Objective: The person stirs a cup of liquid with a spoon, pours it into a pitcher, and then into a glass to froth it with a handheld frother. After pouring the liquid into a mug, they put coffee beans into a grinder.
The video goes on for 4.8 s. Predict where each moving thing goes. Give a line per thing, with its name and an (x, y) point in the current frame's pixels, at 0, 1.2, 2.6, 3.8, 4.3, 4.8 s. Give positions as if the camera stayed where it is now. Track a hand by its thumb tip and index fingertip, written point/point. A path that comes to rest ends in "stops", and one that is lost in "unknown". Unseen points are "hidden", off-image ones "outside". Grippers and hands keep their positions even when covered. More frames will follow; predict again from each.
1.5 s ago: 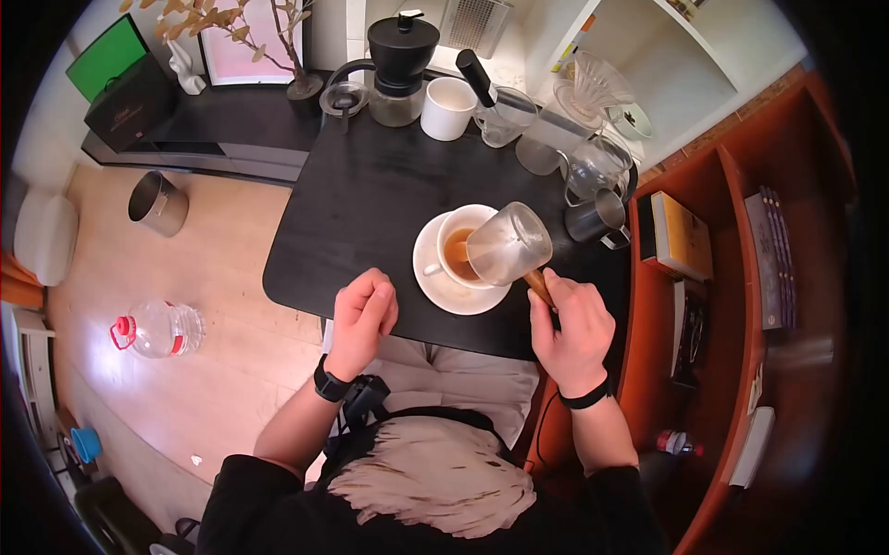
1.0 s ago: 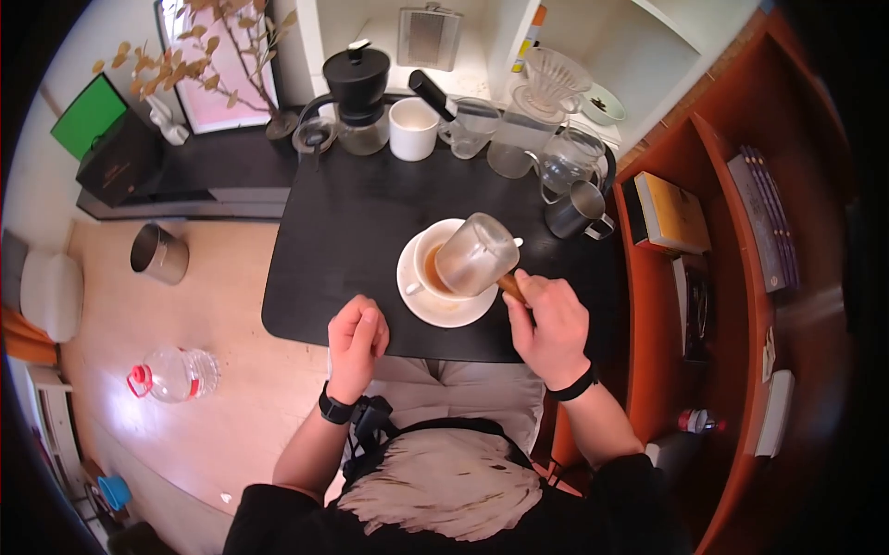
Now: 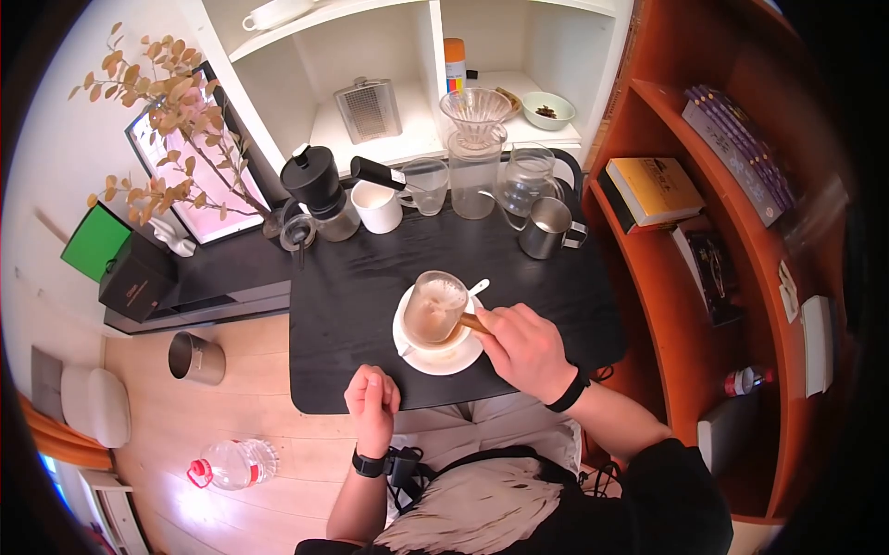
small glass cup with wooden handle: (436, 308) (477, 231) (463, 228) stops
white ceramic spoon: (476, 289) (476, 289) (430, 323) (419, 289) (417, 289) (426, 283)
left hand: (374, 372)/(380, 393) (372, 372)/(379, 393) (409, 354)/(410, 363) unknown
right hand: (480, 334)/(481, 313) (501, 240)/(494, 257) (476, 314)/(463, 317) (490, 304)/(472, 295) (489, 306)/(469, 297) (497, 303)/(476, 293)

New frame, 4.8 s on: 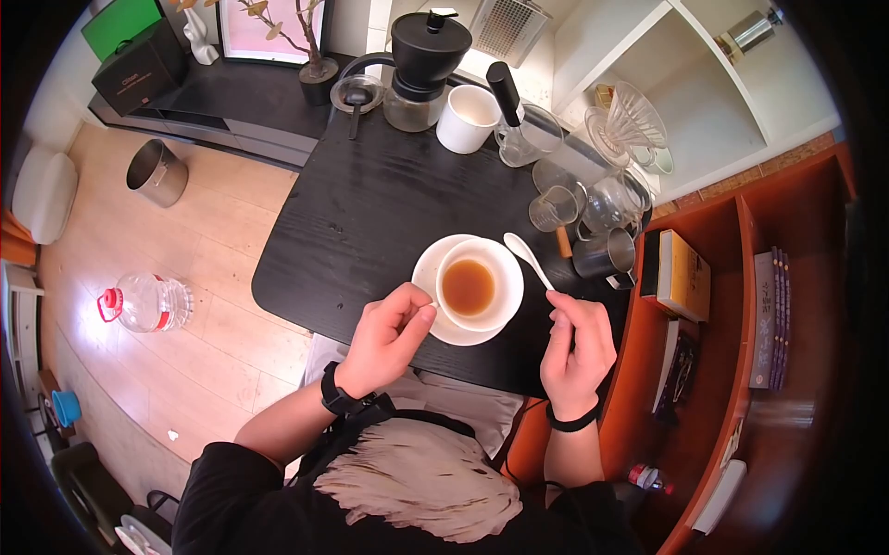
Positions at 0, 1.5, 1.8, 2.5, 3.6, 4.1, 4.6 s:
white ceramic spoon: (532, 262) (517, 265) (509, 279) (512, 284) (504, 281) (477, 289) (500, 303)
right hand: (560, 313)/(554, 295) (544, 314)/(536, 297) (541, 317)/(534, 299) (529, 309)/(524, 291) (522, 305)/(515, 293) (509, 315)/(499, 304) (533, 308)/(520, 301)

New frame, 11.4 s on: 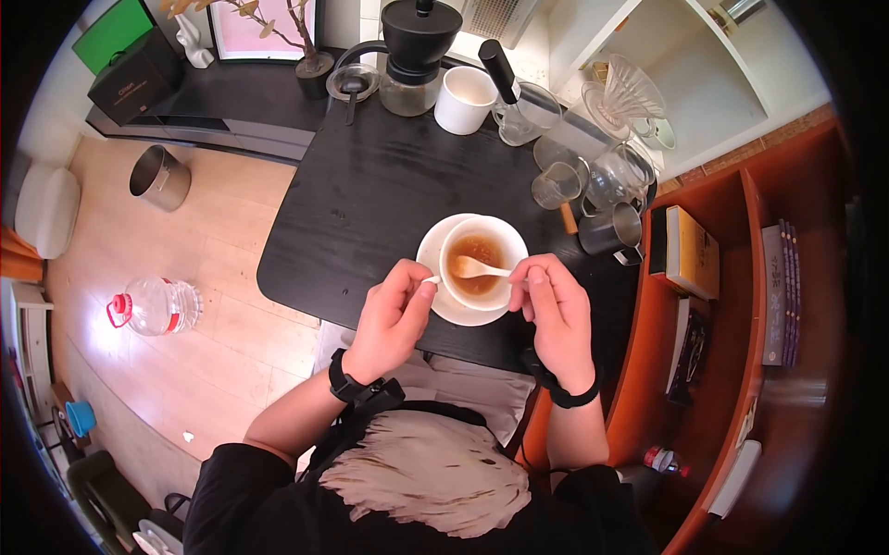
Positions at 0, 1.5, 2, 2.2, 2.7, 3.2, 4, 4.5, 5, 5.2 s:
white ceramic spoon: (490, 271) (506, 271) (507, 290) (497, 271) (496, 288) (515, 278) (504, 270) (492, 275) (506, 284) (494, 270)
right hand: (537, 267)/(517, 279) (529, 282)/(519, 277) (547, 283)/(530, 291) (533, 285)/(515, 290) (532, 294)/(517, 298) (544, 284)/(528, 289) (534, 286)/(519, 293) (522, 289)/(509, 303) (542, 288)/(530, 303) (529, 287)/(517, 300)

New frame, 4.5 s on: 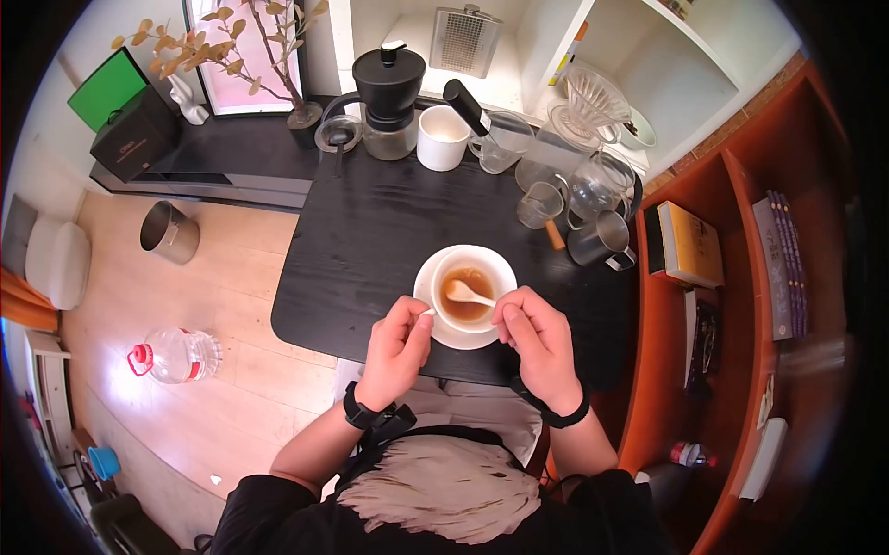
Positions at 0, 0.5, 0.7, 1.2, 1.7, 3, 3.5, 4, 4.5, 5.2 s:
white ceramic spoon: (478, 298) (494, 305) (481, 294) (491, 298) (501, 307) (506, 289) (498, 282) (478, 294) (482, 289) (512, 287)
right hand: (507, 308)/(497, 322) (529, 305)/(520, 320) (515, 305)/(506, 319) (508, 311)/(500, 294) (527, 299)/(513, 304) (522, 294)/(512, 293) (522, 295)/(510, 294) (506, 305)/(492, 305) (517, 295)/(504, 303) (548, 297)/(530, 304)

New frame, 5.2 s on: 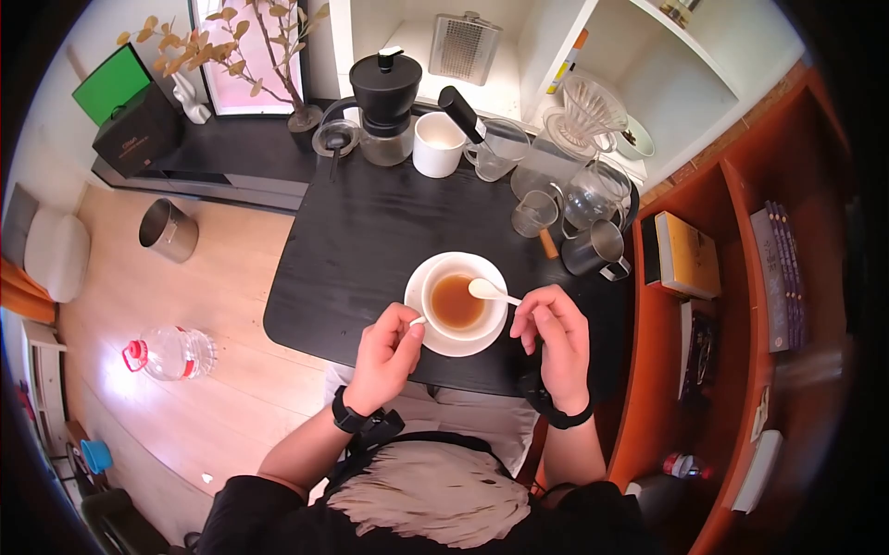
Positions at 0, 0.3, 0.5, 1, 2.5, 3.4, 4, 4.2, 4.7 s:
white ceramic spoon: (501, 296) (498, 305) (503, 296) (484, 302) (478, 314) (481, 291) (484, 296) (477, 289) (474, 287)
right hand: (538, 306)/(519, 313) (557, 300)/(526, 306) (568, 302)/(535, 304) (539, 304)/(512, 306) (520, 304)/(503, 311) (521, 283)/(504, 292) (520, 286)/(507, 295) (515, 289)/(501, 298) (509, 291)/(499, 301)

